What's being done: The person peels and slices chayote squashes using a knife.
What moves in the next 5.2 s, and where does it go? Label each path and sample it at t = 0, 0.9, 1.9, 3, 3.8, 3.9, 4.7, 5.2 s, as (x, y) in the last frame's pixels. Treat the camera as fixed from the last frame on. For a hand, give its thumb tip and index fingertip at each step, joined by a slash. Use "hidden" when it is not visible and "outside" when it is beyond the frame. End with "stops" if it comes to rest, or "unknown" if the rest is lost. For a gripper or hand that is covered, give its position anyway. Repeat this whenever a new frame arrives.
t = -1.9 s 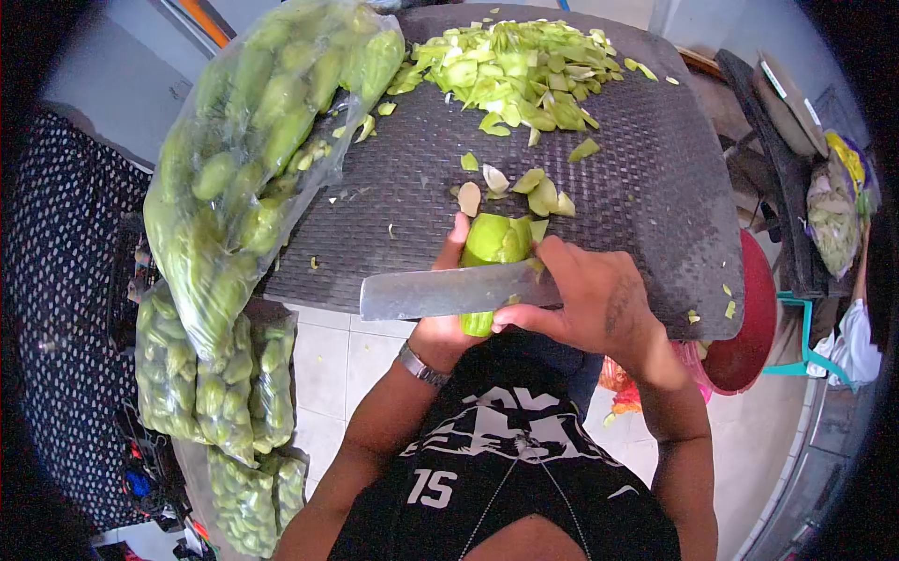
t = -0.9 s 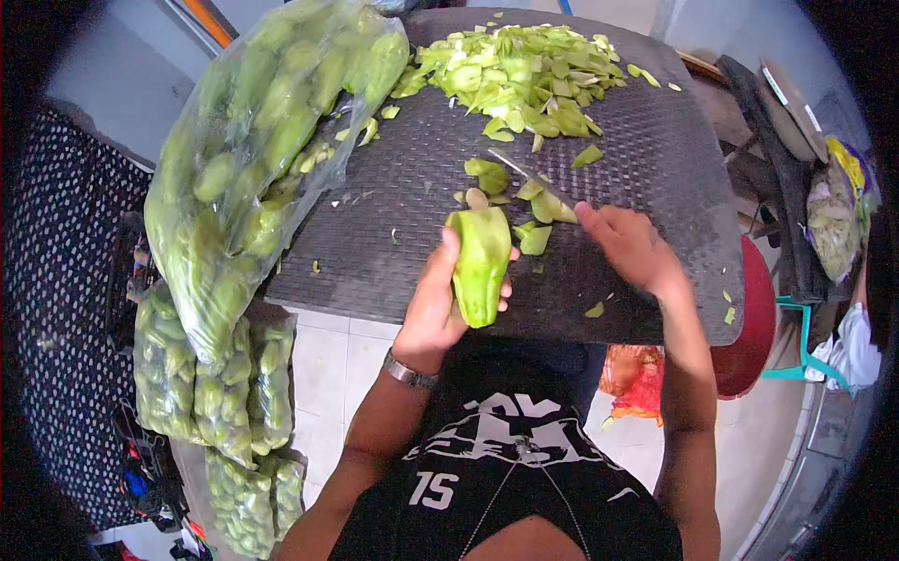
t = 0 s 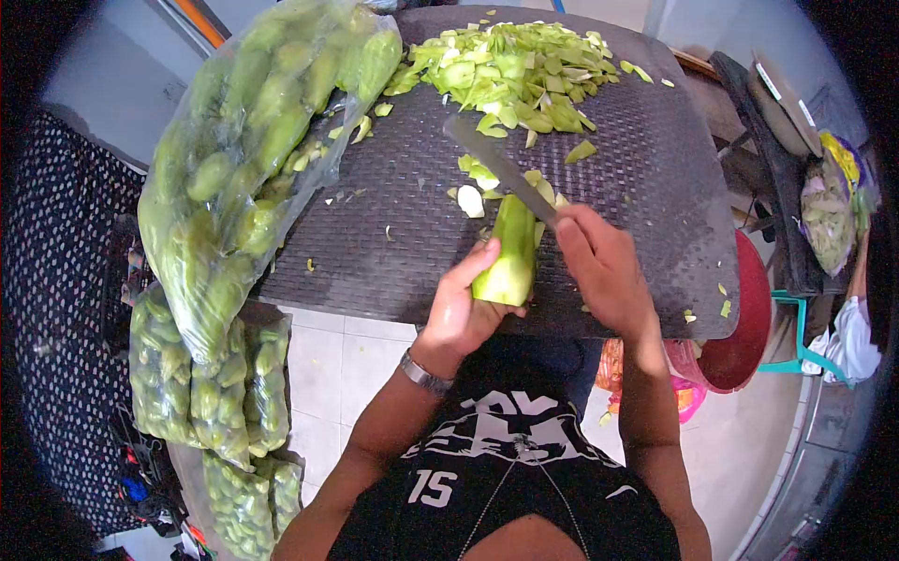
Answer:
green chayote squash: (508, 254) (517, 249) (494, 239) (478, 246) (476, 242) (478, 243) (495, 237) (490, 244)
large knife with black handle: (527, 194) (505, 284) (494, 262) (565, 231) (621, 201) (634, 202) (502, 289) (554, 200)
left hand: (486, 239)/(520, 239) (482, 229)/(522, 227) (456, 226)/(485, 217) (451, 214)/(494, 217) (452, 208)/(492, 212) (451, 210)/(497, 214) (464, 202)/(506, 208) (469, 209)/(507, 213)
right hand: (552, 226)/(561, 233) (523, 309)/(561, 270) (518, 285)/(547, 260) (592, 203)/(546, 274) (650, 180)/(589, 234) (664, 177)/(599, 211) (509, 326)/(551, 284) (568, 231)/(572, 247)

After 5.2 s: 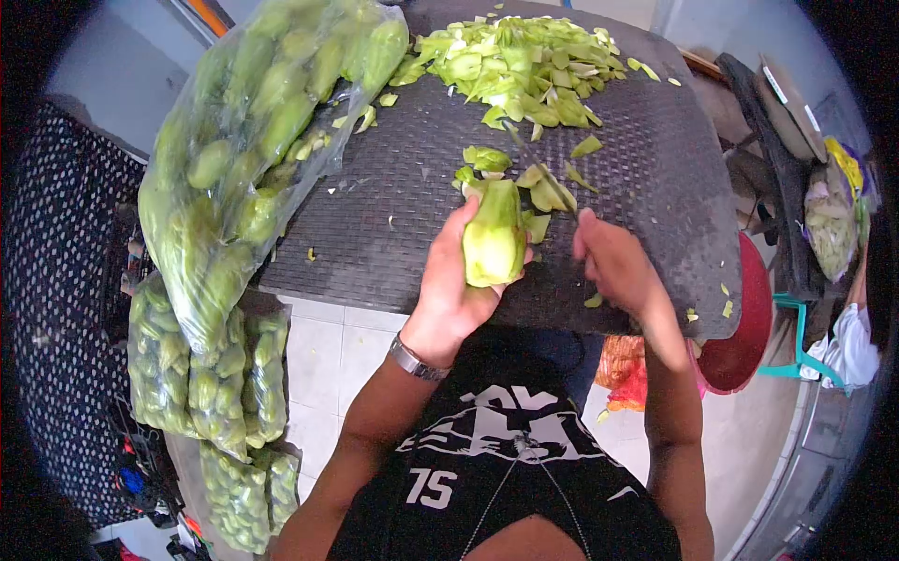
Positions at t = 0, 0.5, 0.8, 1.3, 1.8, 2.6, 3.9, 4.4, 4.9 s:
green chayote squash: (494, 236) (502, 232) (497, 238) (498, 251) (493, 229) (501, 229) (493, 255) (496, 240) (505, 243)
large knife with black handle: (559, 194) (503, 265) (553, 199) (539, 220) (495, 270) (492, 265) (524, 234) (509, 244) (495, 266)
left hand: (474, 199)/(512, 204) (464, 205)/(501, 201) (475, 208)/(509, 209) (470, 215)/(507, 218) (461, 197)/(498, 201) (472, 199)/(509, 196) (460, 225)/(497, 220) (461, 216)/(487, 202) (471, 220)/(498, 208)
right hand: (573, 224)/(577, 242) (519, 290)/(559, 266) (570, 228)/(588, 238) (551, 247)/(577, 232) (516, 298)/(551, 281) (518, 293)/(552, 270) (547, 259)/(581, 236) (533, 283)/(561, 273) (523, 293)/(559, 266)

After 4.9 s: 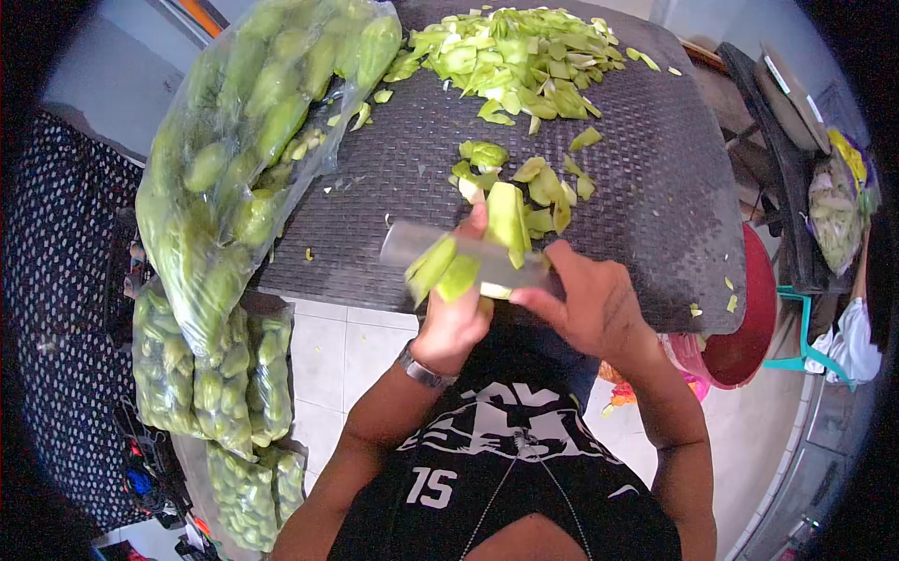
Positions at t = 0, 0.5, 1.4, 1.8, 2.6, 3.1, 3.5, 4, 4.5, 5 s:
green chayote squash: (501, 240) (497, 244) (506, 250) (475, 240) (493, 223) (498, 244) (482, 244) (493, 227) (497, 233) (501, 260)
large knife with black handle: (492, 264) (495, 262) (506, 236) (573, 194) (480, 262) (497, 225) (570, 199) (480, 260) (487, 255) (513, 218)
left hand: (466, 217)/(494, 204) (458, 219)/(487, 209) (465, 219)/(490, 210) (443, 204)/(485, 205) (458, 216)/(481, 189) (449, 220)/(491, 208) (447, 201)/(498, 205) (456, 197)/(496, 195) (450, 204)/(493, 198) (463, 219)/(512, 223)
right hand: (520, 291)/(557, 263) (522, 289)/(557, 257) (530, 274)/(568, 247) (592, 184)/(571, 249) (505, 296)/(541, 255) (525, 265)/(551, 233) (585, 184)/(565, 248) (508, 295)/(542, 263) (512, 291)/(546, 256) (536, 256)/(559, 227)

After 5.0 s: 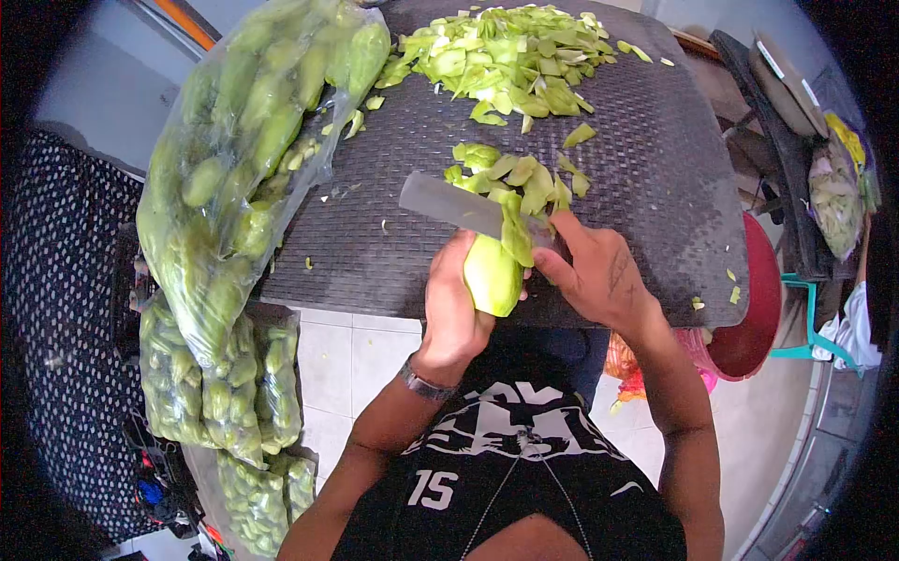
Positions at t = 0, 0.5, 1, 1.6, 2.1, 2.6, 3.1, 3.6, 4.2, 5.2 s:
green chayote squash: (496, 262) (488, 246) (496, 249) (471, 246) (481, 233) (476, 235) (488, 233) (487, 240) (478, 234) (487, 229)
large knife with black handle: (506, 220) (523, 186) (480, 272) (563, 186) (475, 276) (522, 201) (476, 279) (484, 264) (510, 206) (471, 273)
left hand: (456, 223)/(505, 225) (461, 212)/(501, 211) (450, 218)/(494, 208) (438, 210)/(484, 207) (441, 196)/(486, 197) (446, 199)/(486, 200) (454, 200)/(497, 195) (442, 207)/(487, 203) (442, 201)/(481, 194) (453, 209)/(491, 204)
right hand: (530, 257)/(553, 226) (557, 219)/(556, 258) (511, 295)/(548, 262) (584, 196)/(580, 233) (497, 319)/(537, 281) (542, 252)/(561, 242) (505, 309)/(540, 270) (516, 293)/(547, 257) (534, 260)/(557, 256) (496, 309)/(531, 268)

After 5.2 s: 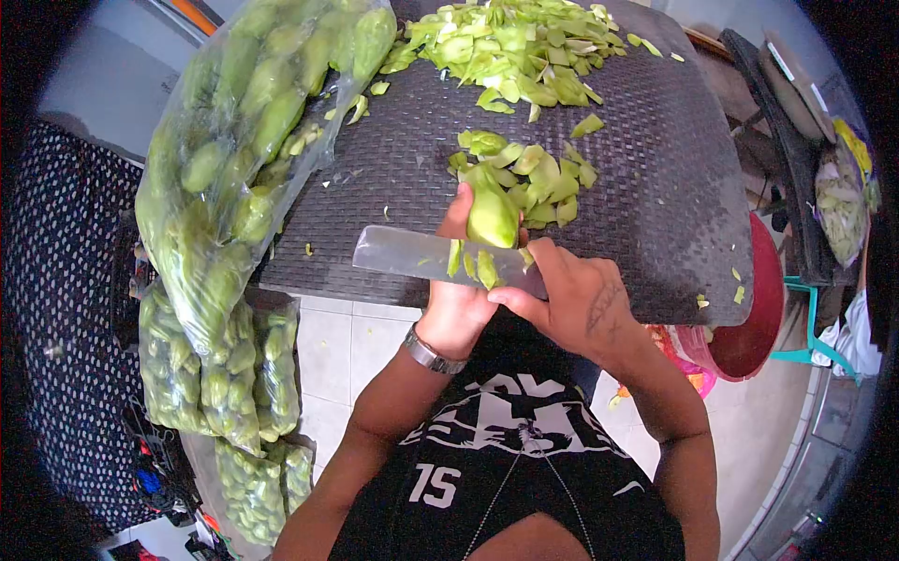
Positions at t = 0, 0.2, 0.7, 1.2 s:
green chayote squash: (492, 217) (492, 220) (504, 221) (497, 249)
large knife with black handle: (475, 262) (483, 238) (483, 268) (521, 218)
left hand: (458, 195)/(497, 191) (459, 193)/(497, 189) (474, 190)/(516, 187) (458, 208)/(510, 212)
right hand: (499, 300)/(536, 259) (513, 277)/(546, 237) (517, 306)/(551, 256) (551, 254)/(578, 228)

